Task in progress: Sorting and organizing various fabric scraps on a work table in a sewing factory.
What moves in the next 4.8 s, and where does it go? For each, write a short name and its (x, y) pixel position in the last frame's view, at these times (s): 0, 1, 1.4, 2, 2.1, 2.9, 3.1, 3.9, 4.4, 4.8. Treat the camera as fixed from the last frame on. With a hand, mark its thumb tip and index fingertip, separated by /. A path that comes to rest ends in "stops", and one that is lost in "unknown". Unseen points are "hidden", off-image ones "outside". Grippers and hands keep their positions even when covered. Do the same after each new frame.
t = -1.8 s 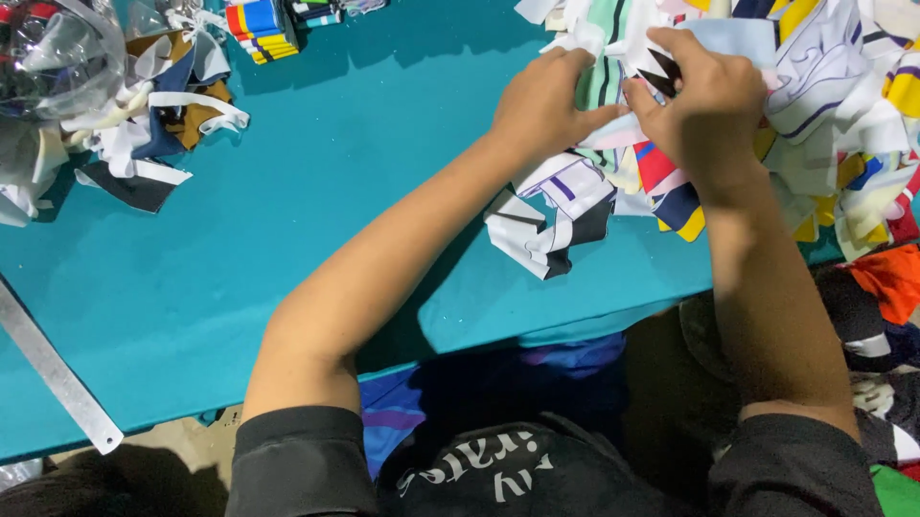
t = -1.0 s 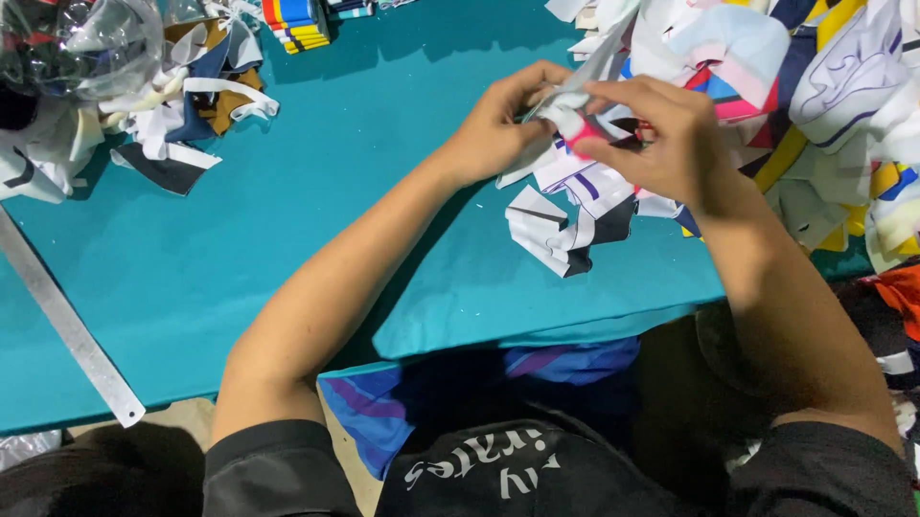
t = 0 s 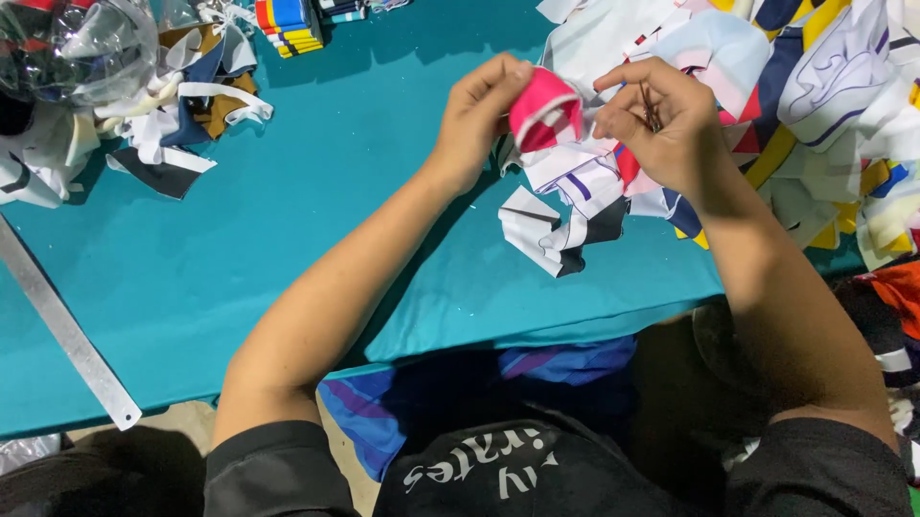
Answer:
black thread snips: (648, 106) (628, 133) (672, 174) (898, 237) (860, 221) (871, 233) outside outside outside (886, 195)
pink and white fabric strip: (545, 111) (589, 164) (579, 140) hidden hidden hidden hidden hidden hidden hidden
mint green strip with black stripe: hidden (634, 49) (604, 65) (608, 163) stops
yellow and white scrap with purple stripe: hidden hidden hidden (810, 235) (810, 235) (819, 220) (868, 218) (906, 163) (840, 145) (818, 149)
white scrap with thin purple lines: (837, 79) (837, 79) (837, 79) (837, 79) (837, 79) (840, 64) (829, 64) (901, 61) stops
left hand: (523, 71)/(531, 98) (593, 172)/(604, 155) (568, 168)/(585, 125) (725, 215)/(757, 143) (753, 238)/(796, 196) (763, 159)/(779, 133) (746, 138)/(776, 110) (891, 154)/(867, 170) (828, 129)/(855, 106) (811, 142)/(848, 121)
right hand: (598, 116)/(599, 89) (592, 123)/(592, 130) (620, 150)/(621, 153) (858, 211)/(880, 211) (843, 215)/(843, 216) (835, 217)/(842, 233) outside (906, 183)/outside (866, 172)/outside (816, 194)/(875, 161)

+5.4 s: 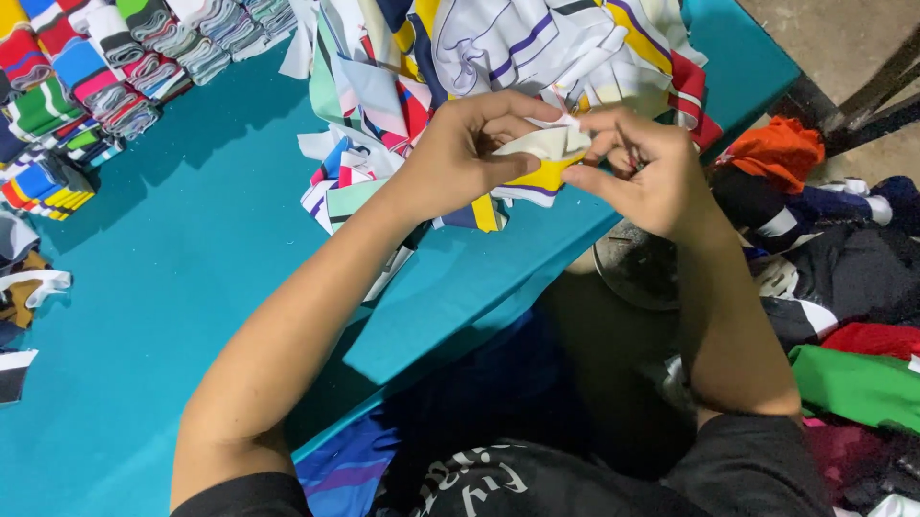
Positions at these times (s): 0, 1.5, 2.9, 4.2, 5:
black thread snips: (628, 151) (671, 56) hidden hidden (552, 21)
yellow and white scrap with purple stripe: (542, 161) (547, 219) stops
purple fabric scrap: hidden hidden hidden (623, 29) outside
white scrap with thin purple lines: (496, 46) (477, 79) (472, 85) (481, 82) (499, 115)
left hand: (544, 165)/(563, 118) (520, 142)/(520, 116) (518, 144)/(524, 118) (548, 193)/(540, 110) outside
right hand: (568, 177)/(576, 137) (618, 57)/(632, 69) (679, 3)/(686, 22) outside (523, 18)/(534, 15)

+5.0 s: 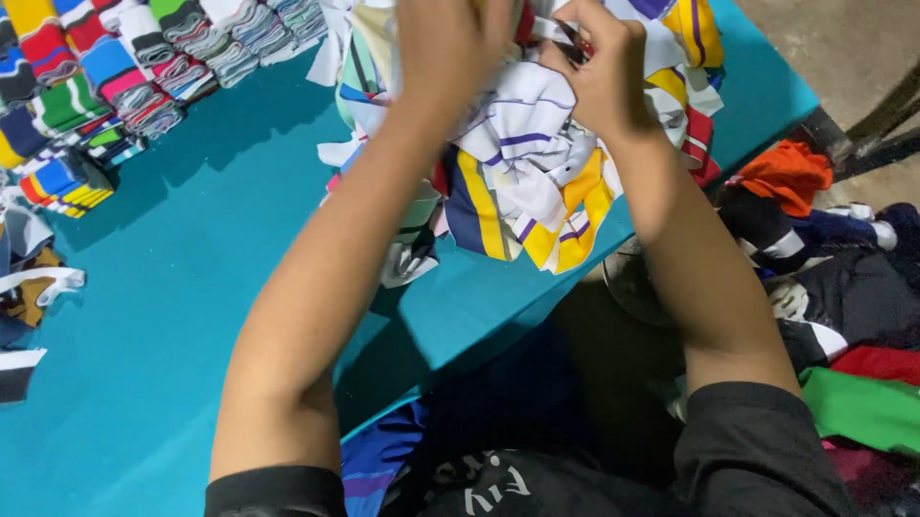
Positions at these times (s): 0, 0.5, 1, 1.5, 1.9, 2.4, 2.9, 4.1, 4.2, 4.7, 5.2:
red fabric panel with white stripes and black trim: (520, 20) (447, 104) (377, 183) (311, 258) (160, 345) (193, 336) (154, 361) (224, 336) (225, 333) (225, 333) (231, 307)
black thread snips: (572, 43) (581, 35) (573, 42) (566, 65) (560, 87) hidden hidden (278, 182) (270, 189) (290, 151) (294, 134)
pink and white fabric strip: hidden hidden hidden hidden hidden (356, 250) hidden (416, 77) stops
right hand: (544, 38)/(555, 37) (546, 25)/(561, 31) (538, 29)/(555, 29) (562, 11)/(609, 41) (502, 68)/(514, 63) (430, 194)/(411, 169) unknown

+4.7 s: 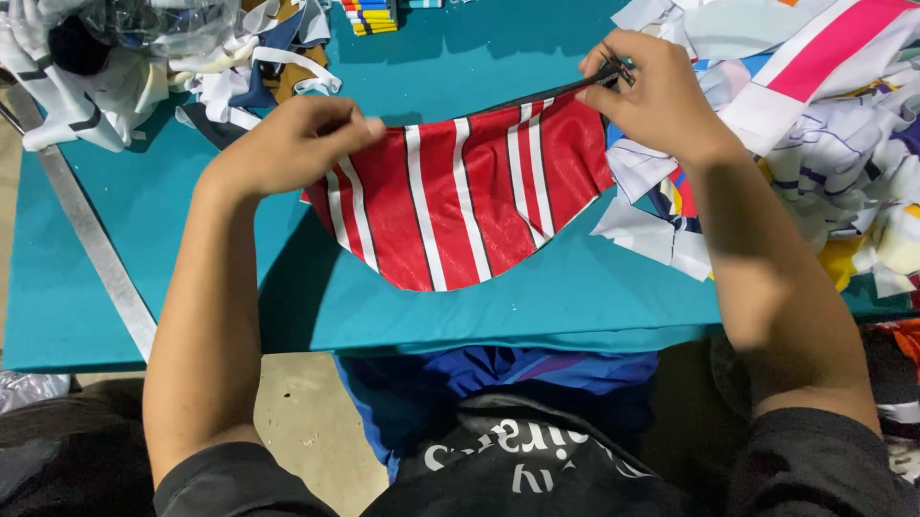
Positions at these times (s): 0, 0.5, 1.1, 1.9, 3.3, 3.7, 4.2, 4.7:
red fabric panel with white stripes and black trim: (453, 194) (458, 176) (468, 134) (417, 125) (441, 149) (448, 152) (439, 145) (441, 144)
black thread snips: (618, 69) (638, 56) (697, 19) (688, 40) (580, 106) (583, 99) (579, 94) (591, 69)
left hand: (380, 134)/(346, 156) (373, 123)/(354, 109) (305, 85)/(295, 95) (241, 47)/(237, 34) (352, 85)/(357, 45) (451, 178)/(432, 84) (558, 250)/(575, 177) (568, 220)/(581, 194)
right hand: (581, 87)/(588, 77) (586, 89)/(587, 65) (652, 9)/(668, 11) (629, 72)/(639, 78) (553, 125)/(569, 94) (558, 106)/(583, 77) (560, 104)/(574, 51) (567, 82)/(595, 41)

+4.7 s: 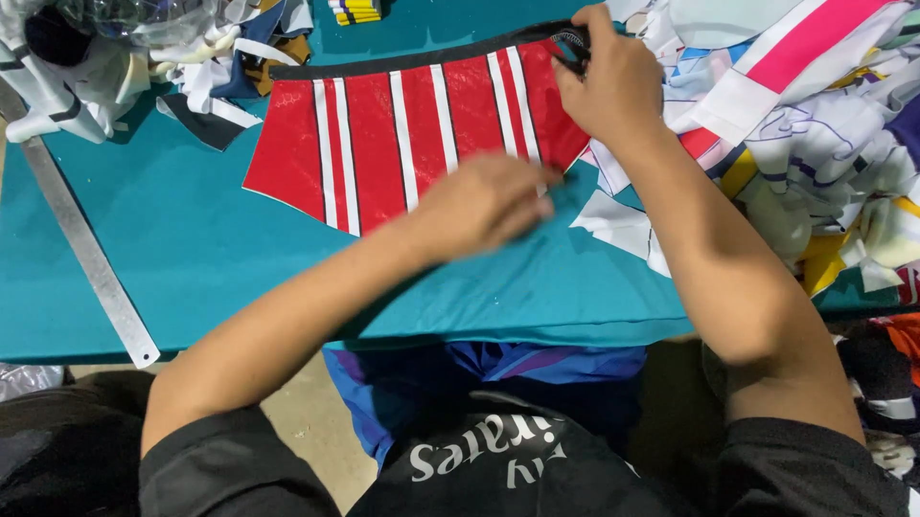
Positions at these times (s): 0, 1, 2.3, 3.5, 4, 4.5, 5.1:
red fabric panel with white stripes and black trim: (421, 132) (425, 139) (448, 190) (408, 178) (427, 177) (412, 143) (415, 152)
black thread snips: (571, 55) (608, 29) (625, 26) (478, 129) outside (592, 45) (593, 69)
left hand: (542, 206)/(557, 181) (555, 225)/(570, 152) (534, 80)/(530, 66) (362, 91)/(375, 86) (325, 173)/(353, 168) (470, 210)/(465, 144) (426, 264)/(438, 250)
right hand: (547, 69)/(574, 26) (588, 28)/(594, 21) (587, 14)/(593, 12) (468, 138)/(462, 125) (652, 40)/(669, 58) (559, 53)/(570, 50) (563, 92)/(576, 63)

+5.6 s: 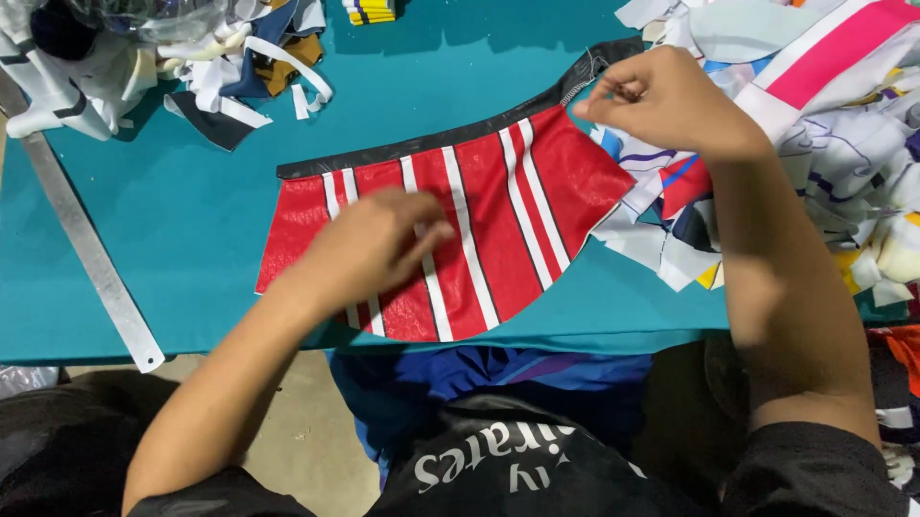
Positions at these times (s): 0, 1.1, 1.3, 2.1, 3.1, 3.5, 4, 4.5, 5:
red fabric panel with white stripes and black trim: (453, 223) (423, 147) (420, 152) (418, 153) (418, 169) (432, 161) (426, 168) (417, 176) (418, 210)
black thread snips: (622, 93) (613, 78) (588, 94) (588, 121) (574, 106) (569, 102) (570, 114) (627, 192) (540, 257)
left hand: (449, 232)/(439, 227) (471, 233)/(477, 201) (455, 250)/(459, 241) (504, 236)/(492, 208) (491, 135)/(487, 91) (498, 130)/(491, 94) (494, 124)/(485, 101) (483, 253)/(473, 214) (465, 302)/(463, 297)
right hand: (583, 115)/(593, 115) (577, 89)/(588, 74) (561, 115)/(561, 78) (567, 134)/(585, 145) (545, 111)/(565, 92) (544, 111)/(559, 97) (549, 117)/(561, 106) (586, 202)/(590, 182) (539, 258)/(517, 238)

